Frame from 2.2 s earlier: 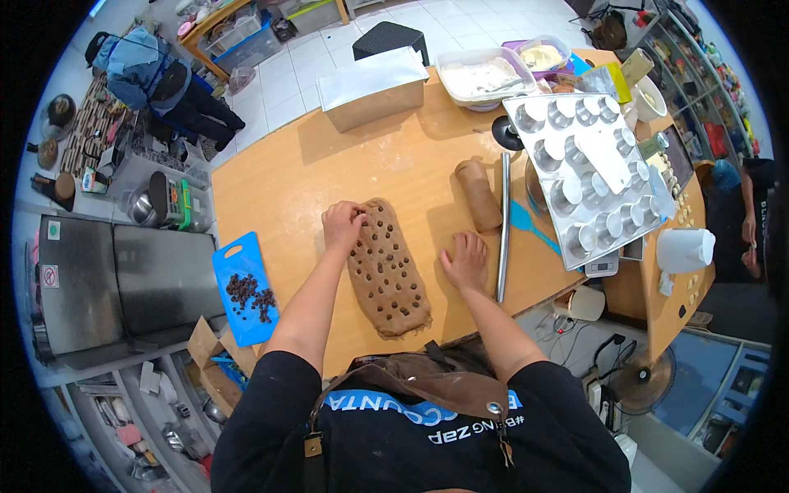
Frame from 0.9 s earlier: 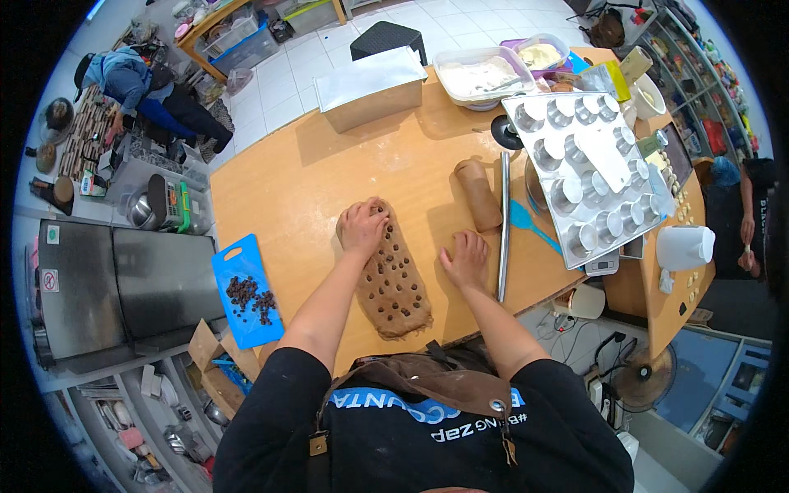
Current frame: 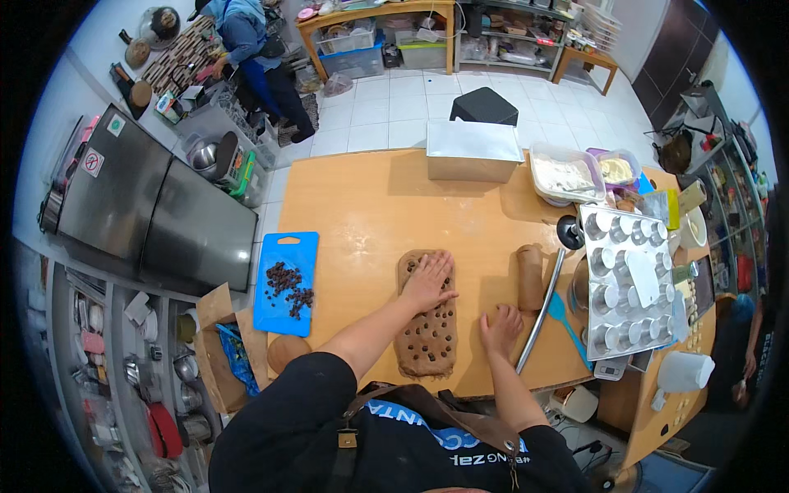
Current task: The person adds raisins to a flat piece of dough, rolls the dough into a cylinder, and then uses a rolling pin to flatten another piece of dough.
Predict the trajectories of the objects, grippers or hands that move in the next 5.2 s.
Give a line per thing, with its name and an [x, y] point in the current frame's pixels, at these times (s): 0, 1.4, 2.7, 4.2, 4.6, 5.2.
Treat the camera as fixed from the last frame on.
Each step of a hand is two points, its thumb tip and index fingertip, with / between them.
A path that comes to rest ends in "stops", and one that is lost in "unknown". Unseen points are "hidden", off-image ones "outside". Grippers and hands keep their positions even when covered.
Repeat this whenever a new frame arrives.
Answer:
left hand: [456, 291]/[447, 257] [423, 290]/[412, 258] [422, 284]/[421, 270] [361, 323]/[343, 290] [319, 342]/[290, 317] [313, 323]/[297, 299]
right hand: [486, 316]/[500, 307] [486, 315]/[500, 310] [485, 315]/[500, 308] [487, 308]/[501, 302] [405, 352]/[417, 318] [426, 358]/[442, 330]

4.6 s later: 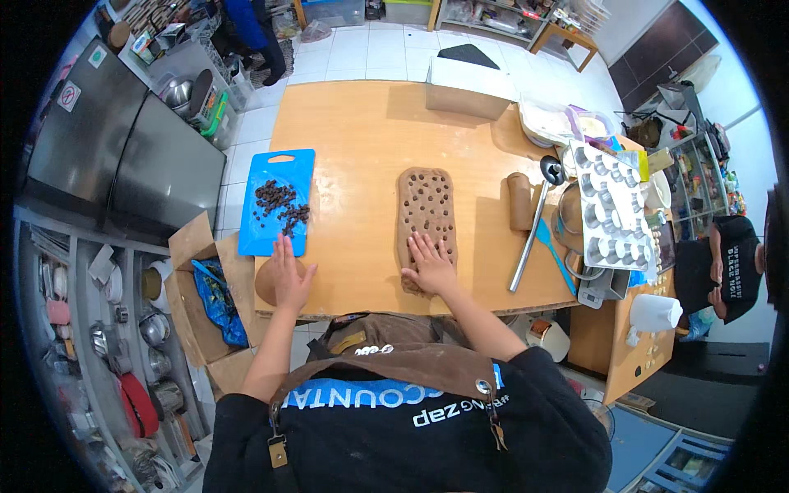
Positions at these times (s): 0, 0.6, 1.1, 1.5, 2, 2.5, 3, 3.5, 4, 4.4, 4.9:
pinch of raisins: hidden hidden [286, 229] [368, 243] [401, 252] [397, 226] hidden hidden hidden hidden hidden
left hand: [312, 265]/[283, 237] [301, 249]/[285, 224] [288, 232]/[284, 226] [370, 247]/[371, 242] [399, 261]/[403, 255] [396, 232]/[398, 223] [409, 259]/[398, 231] [443, 246]/[424, 215] [426, 259]/[414, 225] [405, 243]/[393, 209] [413, 234]/[405, 194]
right hand: [401, 271]/[414, 236] [424, 276]/[439, 246] [458, 302]/[480, 281] [463, 296]/[484, 274] [488, 307]/[511, 283] [506, 298]/[526, 271] [516, 310]/[538, 285] [521, 310]/[543, 286] [514, 304]/[534, 281] [480, 304]/[500, 278] [463, 310]/[485, 287]

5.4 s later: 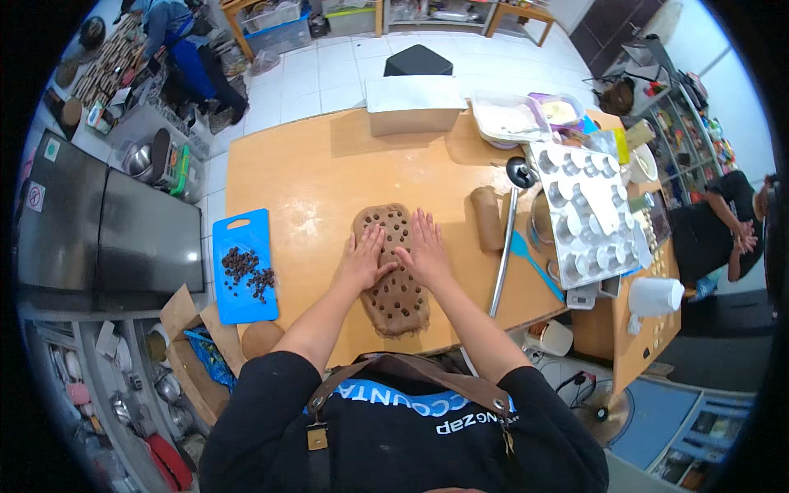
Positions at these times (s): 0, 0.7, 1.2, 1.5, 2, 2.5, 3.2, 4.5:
brown dough with raisins: [392, 270] [390, 273] [392, 279] [393, 278] [394, 291] [394, 288] [395, 295] [397, 301]
left hand: [396, 263]/[380, 229] [375, 222]/[369, 197] [389, 261]/[381, 234] [383, 227]/[374, 211] [386, 254]/[387, 241] [381, 245]/[379, 235] [382, 262]/[382, 253] [393, 295]/[382, 273]
right hand: [395, 252]/[416, 216] [373, 217]/[380, 195] [387, 265]/[389, 235] [392, 224]/[395, 203] [399, 256]/[392, 234] [391, 248]/[387, 230] [394, 261]/[389, 247] [397, 299]/[394, 271]

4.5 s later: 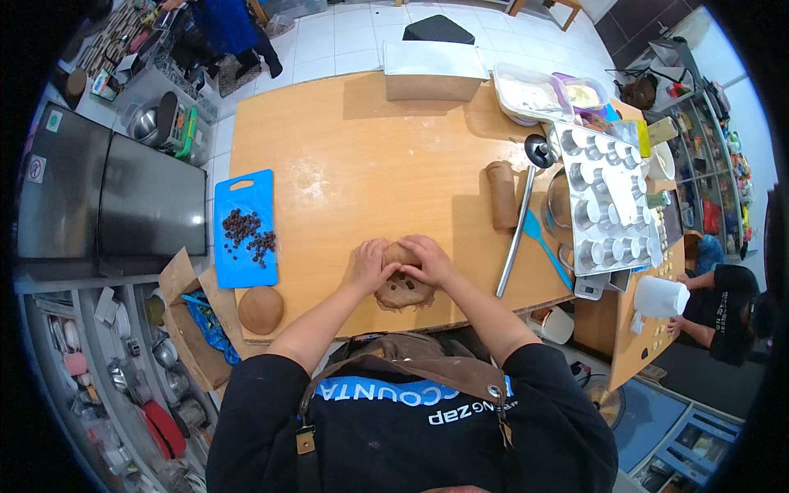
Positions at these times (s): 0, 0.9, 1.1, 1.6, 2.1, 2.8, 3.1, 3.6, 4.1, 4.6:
brown dough with raisins: [402, 272] [403, 281] [403, 278] [406, 280] [400, 284] [405, 289] [402, 282] [401, 284] [405, 304] [407, 311]
left hand: [398, 266]/[388, 242] [397, 291]/[391, 261] [399, 276]/[389, 244] [390, 277]/[367, 250] [393, 292]/[377, 275] [399, 303]/[378, 265] [392, 299]/[379, 263] [389, 294]/[378, 257] [397, 311]/[380, 267] [404, 329]/[399, 293]
right hand: [402, 270]/[401, 240] [418, 288]/[412, 262] [411, 266]/[415, 241] [431, 268]/[448, 246] [418, 294]/[430, 268] [417, 304]/[425, 265] [413, 298]/[421, 254] [415, 297]/[414, 257] [421, 306]/[421, 263] [417, 324]/[412, 289]

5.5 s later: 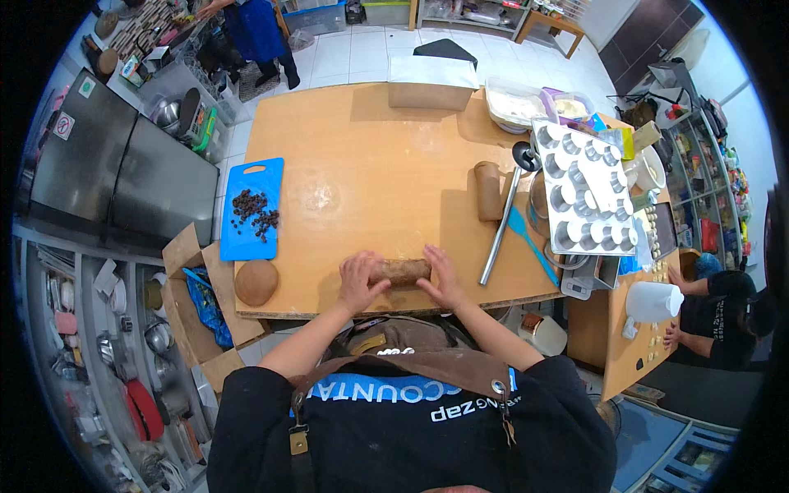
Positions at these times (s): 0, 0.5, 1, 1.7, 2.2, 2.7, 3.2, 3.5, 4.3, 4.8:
left hand: [388, 286]/[383, 258] [377, 262]/[377, 264] [398, 267]/[391, 267] [399, 269]/[393, 269] [391, 264]/[384, 267] [376, 268]/[377, 266] [371, 274]/[372, 265] [367, 260]/[370, 259] [398, 266]/[392, 266] [399, 264]/[393, 262]
right hand: [416, 282]/[419, 253] [418, 264]/[415, 252] [408, 263]/[407, 256] [400, 262]/[403, 263] [417, 257]/[412, 257] [421, 267]/[417, 265] [424, 274]/[422, 260] [428, 264]/[424, 258] [407, 267]/[407, 267] [402, 266]/[408, 262]

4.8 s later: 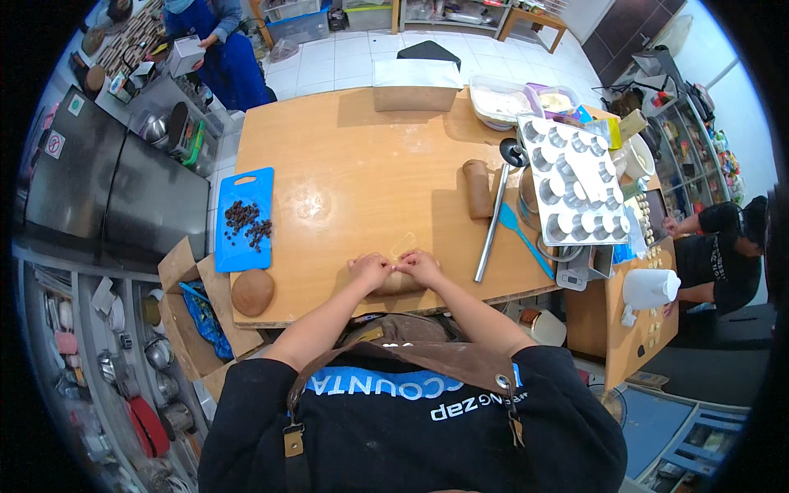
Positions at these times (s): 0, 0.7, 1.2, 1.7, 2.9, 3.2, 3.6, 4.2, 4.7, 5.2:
left hand: [393, 266]/[388, 265] [364, 268]/[368, 267] [361, 274]/[363, 267] [359, 278]/[359, 275] [378, 266]/[375, 268] [387, 268]/[382, 271] [393, 271]/[388, 272] [386, 271]/[379, 272] [370, 273]/[373, 272] [363, 276]/[365, 272]
right hand: [397, 269]/[402, 265] [422, 264]/[418, 255] [424, 271]/[420, 266] [425, 276]/[425, 270] [414, 267]/[413, 265] [402, 269]/[404, 268] [400, 271]/[402, 269] [400, 267]/[401, 269] [421, 271]/[417, 258] [421, 271]/[416, 260]

